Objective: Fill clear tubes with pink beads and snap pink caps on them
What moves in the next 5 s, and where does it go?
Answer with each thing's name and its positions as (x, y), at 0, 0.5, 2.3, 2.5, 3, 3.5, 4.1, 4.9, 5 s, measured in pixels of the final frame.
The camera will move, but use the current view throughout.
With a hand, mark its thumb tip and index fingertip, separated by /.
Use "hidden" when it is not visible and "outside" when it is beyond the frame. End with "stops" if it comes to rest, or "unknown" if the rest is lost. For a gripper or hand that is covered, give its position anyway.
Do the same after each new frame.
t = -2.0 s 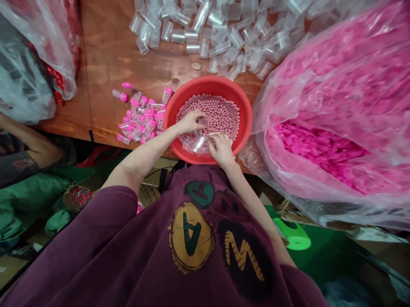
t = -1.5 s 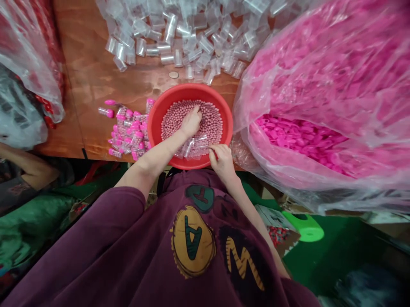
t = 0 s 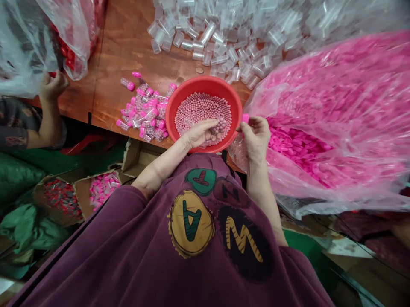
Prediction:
clear plastic tube: (217, 127) (214, 130) (208, 132) (209, 133) (215, 134) (211, 135) (210, 135) (212, 141) (212, 141)
pink cap: (246, 119) (223, 125) (213, 124) (215, 126) (218, 125) (215, 129) (214, 129) (214, 134) (213, 135)
left hand: (220, 119)/(222, 123) (219, 122)/(220, 125) (216, 121)/(214, 124) (218, 123)/(215, 124) (220, 125)/(218, 126) (215, 129)/(214, 130) (215, 134)/(215, 129) (213, 134)/(215, 134) (213, 135)/(215, 135)
right hand: (242, 121)/(246, 119) (225, 129)/(221, 126) unknown

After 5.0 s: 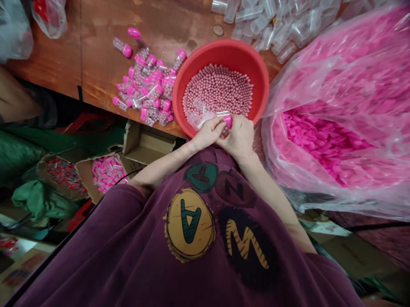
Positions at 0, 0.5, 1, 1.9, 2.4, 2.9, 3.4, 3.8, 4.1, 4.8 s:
clear plastic tube: (225, 130) (222, 127) (223, 127) (222, 129) (224, 128) (225, 130) (225, 133) (223, 135) (223, 131) (213, 123)
pink cap: (228, 122) (227, 118) (229, 118) (230, 120) (232, 118) (231, 121) (231, 126) (226, 128) (228, 124) (216, 115)
left hand: (228, 122)/(230, 122) (227, 115)/(228, 120) (227, 115)/(230, 121) (230, 117)/(233, 119) (228, 117)/(236, 117) (229, 117)/(234, 120) (229, 125)/(233, 128) (228, 128)/(228, 132) (227, 125)/(229, 124) (220, 122)/(222, 120)
right hand: (214, 131)/(223, 120) (214, 133)/(224, 114) (212, 134)/(228, 110) (228, 122)/(228, 117) (230, 118)/(231, 115) (212, 137)/(228, 117) (213, 136)/(224, 123) (212, 138)/(222, 129) (211, 135)/(223, 120) (206, 133)/(213, 112)

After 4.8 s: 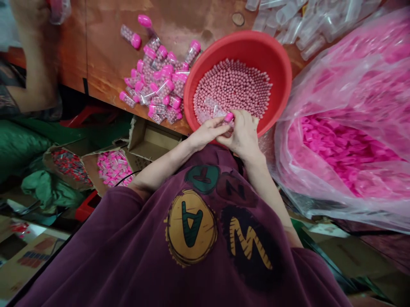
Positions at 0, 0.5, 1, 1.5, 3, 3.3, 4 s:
clear plastic tube: (225, 125) (212, 132) hidden hidden hidden hidden hidden
pink cap: (229, 117) (215, 125) hidden hidden hidden hidden hidden
clear plastic tube: hidden hidden (215, 104) (225, 106) (245, 107) (241, 110) (248, 110)
left hand: (233, 124)/(235, 123) (218, 123)/(219, 129) (193, 99)/(201, 90) (216, 108)/(218, 108) (252, 103)/(256, 103) (245, 108)/(251, 107) (242, 118)/(257, 97)
right hand: (216, 134)/(225, 112) (204, 137)/(212, 124) (210, 105)/(212, 98) (218, 103)/(228, 96) unknown

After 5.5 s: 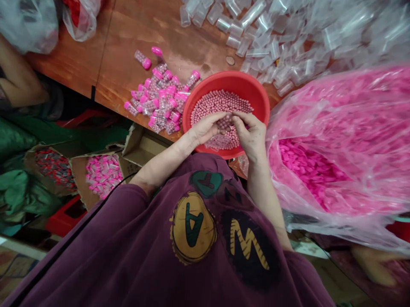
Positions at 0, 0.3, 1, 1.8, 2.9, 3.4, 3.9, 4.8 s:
clear plastic tube: (224, 123) (224, 124) (219, 124) (234, 133) (228, 145) (235, 139) (232, 141) hidden
pink cap: hidden hidden (235, 127) (242, 122) (237, 142) (242, 131) (236, 132) hidden
left hand: (226, 112)/(231, 115) (226, 111)/(232, 112) (228, 126)/(224, 115) (241, 128)/(242, 127) (242, 140)/(235, 142) (239, 132)/(236, 136) (239, 135)/(235, 141) unknown

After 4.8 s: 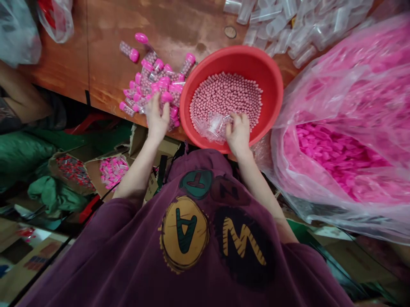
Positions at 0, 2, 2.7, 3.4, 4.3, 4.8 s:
clear plastic tube: (229, 122) (228, 90) (244, 110) (245, 123) (244, 125) (237, 127)
pink cap: hidden hidden hidden (258, 115) (254, 117) (245, 118)
right hand: (221, 125)/(223, 115) (282, 131)/(276, 132) (325, 136)/(325, 133) (259, 122)/(262, 110) (253, 121)/(250, 120) (260, 123)/(264, 103)

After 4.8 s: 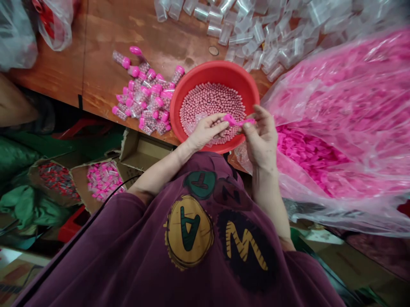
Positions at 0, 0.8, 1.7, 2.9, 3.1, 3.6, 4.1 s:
clear plastic tube: hidden hidden hidden (200, 112) (204, 97) (227, 114) (231, 116)
left hand: (232, 119)/(230, 118) (230, 130)/(230, 123) (204, 125)/(204, 115) (205, 116)/(206, 105) (204, 104)/(210, 97) (224, 122)/(228, 123) (232, 124)/(240, 117)
right hand: (240, 122)/(243, 107) (214, 134)/(223, 124) (210, 109)/(213, 106) unknown

